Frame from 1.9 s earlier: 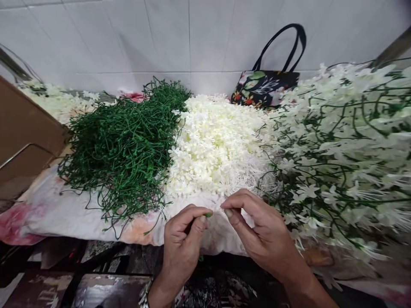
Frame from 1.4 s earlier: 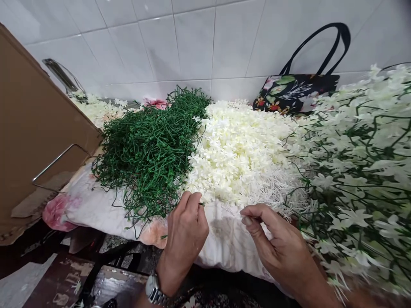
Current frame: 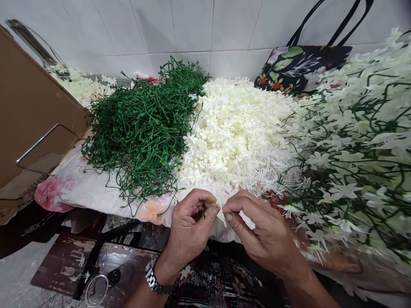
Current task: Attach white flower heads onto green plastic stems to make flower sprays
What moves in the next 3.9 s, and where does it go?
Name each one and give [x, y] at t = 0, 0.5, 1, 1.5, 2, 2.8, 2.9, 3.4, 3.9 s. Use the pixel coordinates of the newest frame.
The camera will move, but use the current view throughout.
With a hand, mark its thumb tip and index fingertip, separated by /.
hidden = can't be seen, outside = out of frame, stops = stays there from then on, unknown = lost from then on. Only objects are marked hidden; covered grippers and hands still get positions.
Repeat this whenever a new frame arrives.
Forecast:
green plastic stem: [204, 215] [206, 219] [209, 210] [221, 217] [220, 212] [216, 209] [216, 209] [214, 211] [218, 210]
white flower head: [220, 214] [223, 215] [233, 211] [226, 214] [224, 212] [219, 207] [218, 207] [219, 210] [221, 208]
left hand: [215, 206]/[218, 210] [217, 210]/[221, 217] [215, 208]/[228, 208] [213, 220]/[229, 212] [215, 210]/[222, 218] [213, 207]/[218, 218] [212, 207]/[218, 220] [216, 208]/[219, 218] [216, 209]/[214, 225]
right hand: [229, 213]/[224, 218] [230, 210]/[224, 218] [240, 204]/[237, 213] [237, 219]/[232, 225] [232, 210]/[229, 218] [226, 205]/[222, 212] [224, 204]/[221, 212] [228, 211]/[221, 211] [230, 209]/[223, 216]

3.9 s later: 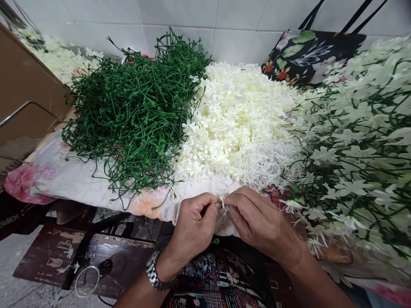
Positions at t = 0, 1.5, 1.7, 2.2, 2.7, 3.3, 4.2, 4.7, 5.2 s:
green plastic stem: [219, 204] [215, 211] [214, 209] [213, 219] [208, 203] [204, 187] [201, 186] [191, 193] [192, 194]
white flower head: [223, 203] [220, 211] [218, 208] [208, 197] [189, 229] [186, 190] [208, 178] [190, 187] [192, 186]
left hand: [217, 203]/[214, 220] [213, 208]/[220, 216] [211, 206]/[220, 213] [201, 197]/[201, 199] [226, 221]/[226, 214] [206, 186]/[211, 190] [216, 181]/[221, 181] [210, 190]/[208, 188] [213, 189]/[207, 188]
right hand: [232, 203]/[224, 211] [230, 209]/[225, 216] [225, 206]/[221, 211] [229, 222]/[224, 208] [226, 229]/[207, 230] [252, 181]/[239, 187] [246, 191]/[238, 198] [232, 191]/[228, 198] [233, 197]/[224, 191]

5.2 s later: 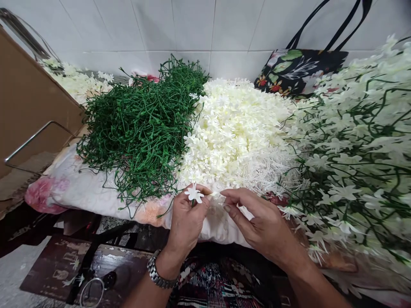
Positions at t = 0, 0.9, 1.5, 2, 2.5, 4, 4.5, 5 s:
green plastic stem: [194, 202] [193, 212] [200, 223] [198, 223] [189, 216] [191, 220] [214, 217] [206, 225]
white flower head: [194, 194] [192, 203] [202, 217] [200, 218] [189, 210] [192, 212] [201, 221] [210, 223]
white flower head: [217, 198] [218, 204] [220, 211] [217, 208] [216, 207] [225, 213] stops
left hand: [214, 197]/[209, 196] [220, 207]/[213, 197] [217, 213]/[220, 210] [216, 214]/[215, 215] [213, 205]/[212, 212] [213, 211]/[224, 213] [218, 218]/[225, 227] [213, 221]/[211, 237]
right hand: [232, 204]/[223, 198] [231, 213]/[225, 215] [229, 215]/[225, 218] [229, 212]/[223, 216] [226, 210]/[221, 214] [232, 212]/[230, 218] [233, 217]/[228, 224] [233, 215]/[227, 223]

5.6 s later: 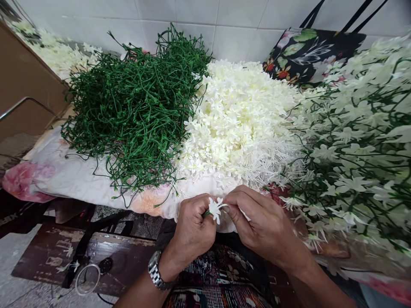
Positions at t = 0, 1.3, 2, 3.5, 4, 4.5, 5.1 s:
green plastic stem: [207, 213] [204, 211] [210, 209] [241, 204] hidden hidden hidden
white flower head: [215, 209] [211, 205] [219, 204] [275, 203] hidden hidden hidden
white flower head: [222, 205] [224, 204] [224, 201] [282, 204] hidden hidden hidden
left hand: [207, 215]/[208, 222] [214, 209]/[212, 221] [216, 210]/[211, 221] [218, 215]/[226, 186] [211, 184]/[223, 182] [213, 190]/[217, 197] [211, 205]/[210, 209]
right hand: [231, 202]/[224, 211] [236, 204]/[226, 209] [233, 203]/[228, 212] [279, 206]/[275, 210] unknown

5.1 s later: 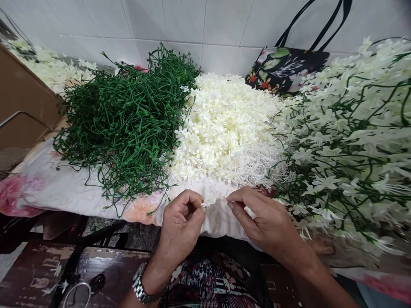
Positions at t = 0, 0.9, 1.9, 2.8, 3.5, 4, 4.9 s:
white flower head: [207, 204] [211, 204] [223, 209] [220, 207] [225, 214] [227, 215] [236, 220]
green plastic stem: hidden hidden hidden [199, 203] [209, 207] [209, 212] [219, 229]
left hand: [202, 210]/[201, 214] [210, 213]/[205, 219] [172, 208]/[182, 210] [189, 217]/[196, 226] [202, 206]/[210, 213] [206, 207]/[212, 219] [210, 232]/[223, 245]
right hand: [235, 203]/[229, 208] [221, 206]/[216, 214] [230, 209]/[228, 215] [227, 207]/[224, 214] [232, 211]/[229, 218] [234, 212]/[231, 221] [239, 220]/[235, 226]

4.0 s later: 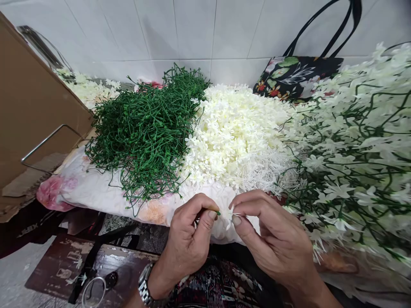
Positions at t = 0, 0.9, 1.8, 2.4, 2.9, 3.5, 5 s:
white flower head: [232, 216] [240, 222] [216, 260] [225, 233] [225, 225] [224, 222] [222, 218]
green plastic stem: [216, 213] [225, 229] [214, 216] [215, 227] [217, 220] [217, 218] [217, 216]
left hand: [212, 208]/[218, 219] [217, 232]/[229, 244] [212, 217]/[209, 226] [213, 229]/[218, 241] [213, 223]/[219, 232] [215, 221]/[221, 228] [214, 220]/[219, 228]
right hand: [238, 214]/[235, 221] [243, 222]/[240, 227] [227, 254]/[220, 264] [232, 229]/[232, 238] [231, 224]/[226, 229] [230, 221]/[225, 227] [232, 218]/[224, 223]

